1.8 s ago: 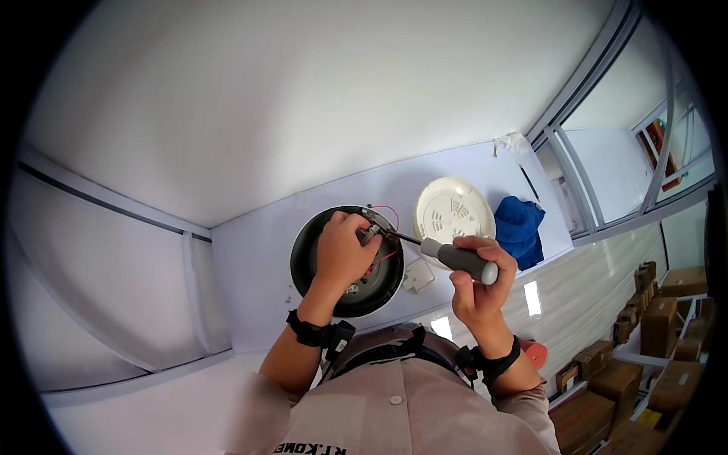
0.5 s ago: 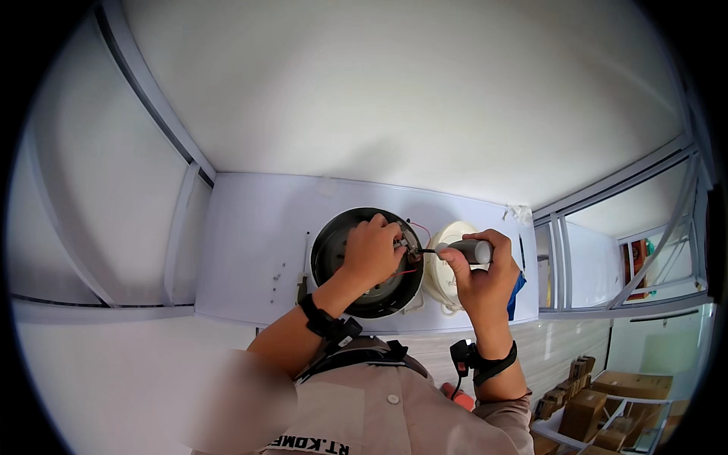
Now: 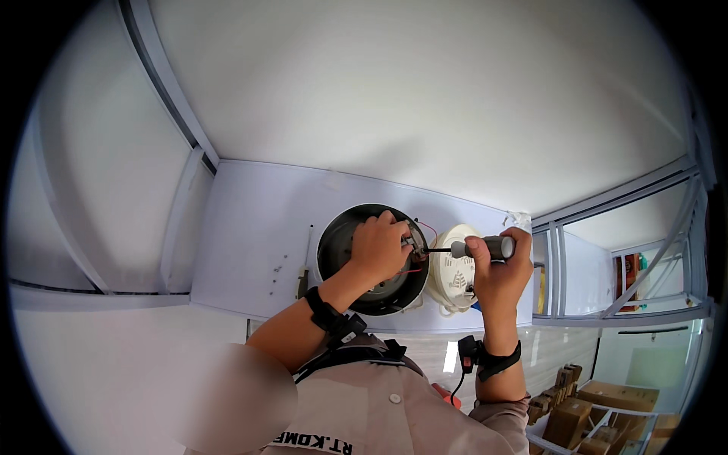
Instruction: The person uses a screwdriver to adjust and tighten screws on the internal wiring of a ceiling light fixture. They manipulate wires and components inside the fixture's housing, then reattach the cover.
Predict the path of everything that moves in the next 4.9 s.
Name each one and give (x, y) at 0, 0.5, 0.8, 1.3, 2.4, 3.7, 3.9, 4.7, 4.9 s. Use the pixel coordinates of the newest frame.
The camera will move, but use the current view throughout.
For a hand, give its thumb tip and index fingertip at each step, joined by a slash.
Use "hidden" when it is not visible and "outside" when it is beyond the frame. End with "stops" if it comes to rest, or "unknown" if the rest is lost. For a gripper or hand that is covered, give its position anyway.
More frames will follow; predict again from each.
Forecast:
grey-handled screwdriver: (471, 248) (470, 240) (465, 240) (458, 243) (461, 236) (463, 227) (467, 225) (453, 232) (459, 235)
left hand: (407, 247)/(405, 235) (410, 247)/(406, 237) (410, 247)/(407, 237) (410, 247)/(408, 238) (408, 247)/(405, 237) (448, 242)/(450, 221) (443, 251)/(449, 227) (435, 247)/(443, 226) (435, 246)/(435, 227)
right hand: (462, 239)/(501, 234) (463, 221)/(500, 219) (459, 227)/(489, 219) (463, 252)/(481, 205) (476, 232)/(490, 204) (462, 235)/(480, 204) (470, 233)/(486, 203) (456, 250)/(473, 215) (456, 246)/(480, 211)

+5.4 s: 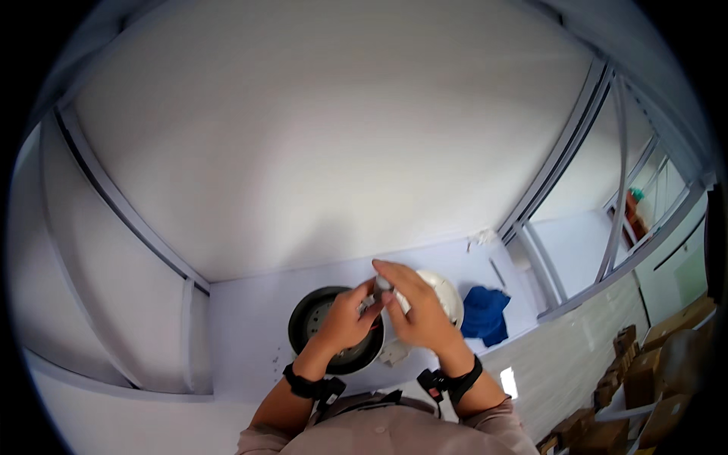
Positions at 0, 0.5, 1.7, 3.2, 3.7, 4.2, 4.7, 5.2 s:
grey-handled screwdriver: (381, 287) (385, 285) (388, 290) (400, 295) (396, 295) (398, 297) (405, 300) (404, 302)
left hand: (380, 302)/(378, 283) (383, 301)/(377, 284) (367, 309)/(370, 300) (379, 313)/(378, 309) (379, 314)/(376, 310) (375, 315)/(373, 311) (331, 309)/(328, 307) (281, 341)/(280, 339)
right hand: (385, 296)/(376, 263) (380, 293)/(384, 262) (387, 291)/(384, 263) (395, 301)/(405, 266) (396, 303)/(398, 264) (396, 306)/(398, 270) (416, 305)/(434, 265) (417, 304)/(434, 271)

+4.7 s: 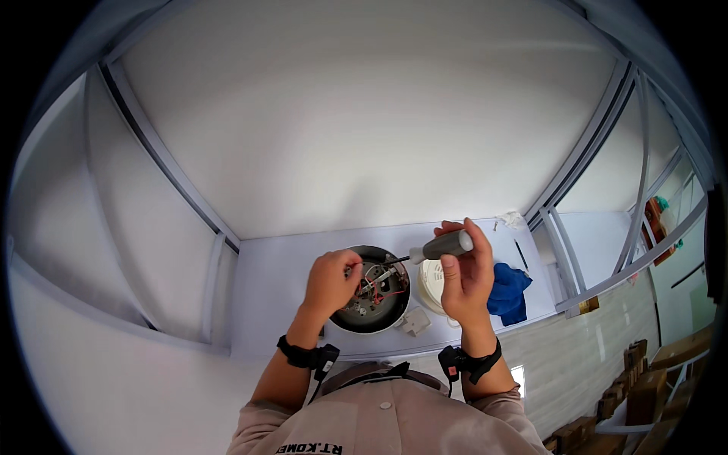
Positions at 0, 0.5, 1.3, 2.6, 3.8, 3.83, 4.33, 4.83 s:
grey-handled screwdriver: (432, 250) (431, 256) (430, 257) (409, 244) stops
left hand: (359, 266)/(356, 263) (305, 300)/(303, 299) (310, 312)/(310, 313) (391, 252)/(399, 237) stops
right hand: (442, 256)/(461, 219) (443, 260)/(460, 229) (444, 262)/(464, 234) (405, 250)/(414, 222) stops

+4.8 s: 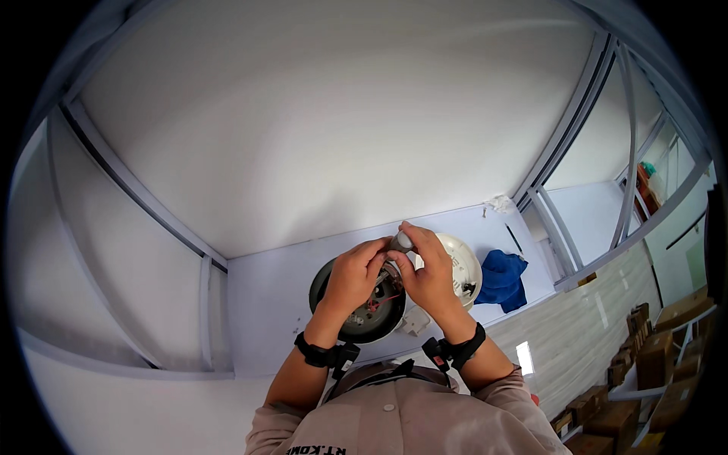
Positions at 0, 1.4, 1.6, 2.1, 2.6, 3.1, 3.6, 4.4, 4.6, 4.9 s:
grey-handled screwdriver: (399, 243) (391, 244) (388, 239) (382, 237) (387, 234) (388, 227) (385, 228) (384, 227) (381, 234) (387, 226)
left hand: (383, 253)/(387, 239) (380, 255)/(386, 235) (382, 256)/(386, 229) (386, 251)/(383, 224) (381, 249)/(383, 226) (388, 250)/(388, 229) (386, 245)/(379, 223) (387, 247)/(380, 227) (381, 245)/(372, 224) (386, 246)/(380, 226)
right hand: (391, 253)/(402, 222) (381, 254)/(394, 224) (381, 248)/(388, 214) (381, 251)/(379, 210) (388, 240)/(384, 204) (385, 235)/(389, 200) (384, 237)/(380, 208) stops

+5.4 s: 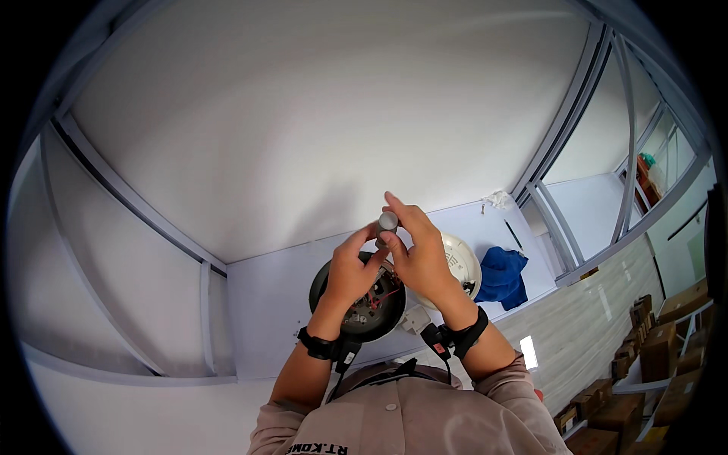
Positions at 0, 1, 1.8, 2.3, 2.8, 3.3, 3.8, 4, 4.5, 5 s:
grey-handled screwdriver: (386, 227) (383, 236) (387, 229) (388, 233) (394, 231) (396, 230) (390, 236) (388, 239) (395, 237) (410, 233)
left hand: (385, 247)/(379, 225) (384, 251)/(377, 235) (384, 252)/(376, 232) (386, 251)/(378, 240) (374, 258)/(374, 257) (378, 262)/(376, 259) (381, 262)/(373, 257) (380, 261)/(374, 258) stops
right hand: (385, 235)/(382, 201) (383, 240)/(375, 214) (386, 236)/(383, 197) (385, 242)/(384, 205) (392, 242)/(391, 199) (399, 236)/(399, 200) (394, 243)/(386, 208) (394, 245)/(386, 212) (399, 241)/(398, 207) (418, 238)/(429, 201)

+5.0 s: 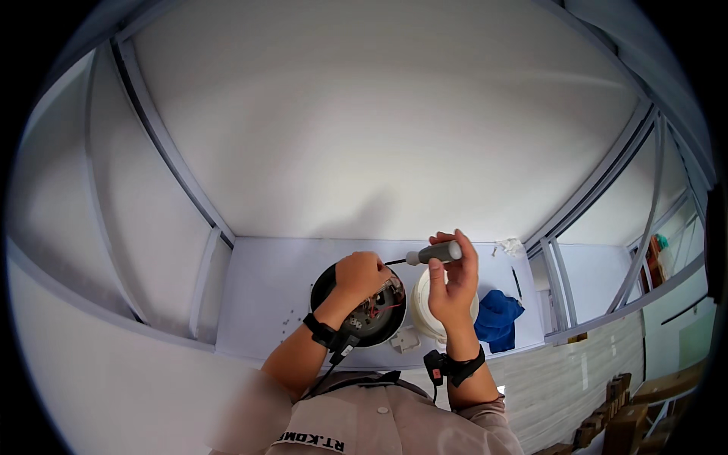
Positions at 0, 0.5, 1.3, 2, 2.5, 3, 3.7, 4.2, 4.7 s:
grey-handled screwdriver: (427, 255) (461, 293) (390, 314) (386, 293) (383, 295) (388, 294) (388, 299) stops
left hand: (384, 270)/(378, 269) (301, 283)/(298, 285) (298, 316)/(297, 318) (297, 312)/(298, 313) (297, 311)/(296, 311) (319, 297)/(317, 295) (360, 307)/(358, 304) (362, 309)/(359, 304) (355, 306)/(357, 304)
right hand: (433, 261)/(453, 230) (464, 282)/(488, 250) (391, 321)/(385, 297) (385, 299)/(387, 285) (382, 297)/(382, 287) (385, 301)/(386, 288) (384, 304)/(386, 291) (383, 307)/(385, 294) (384, 311)/(385, 296)

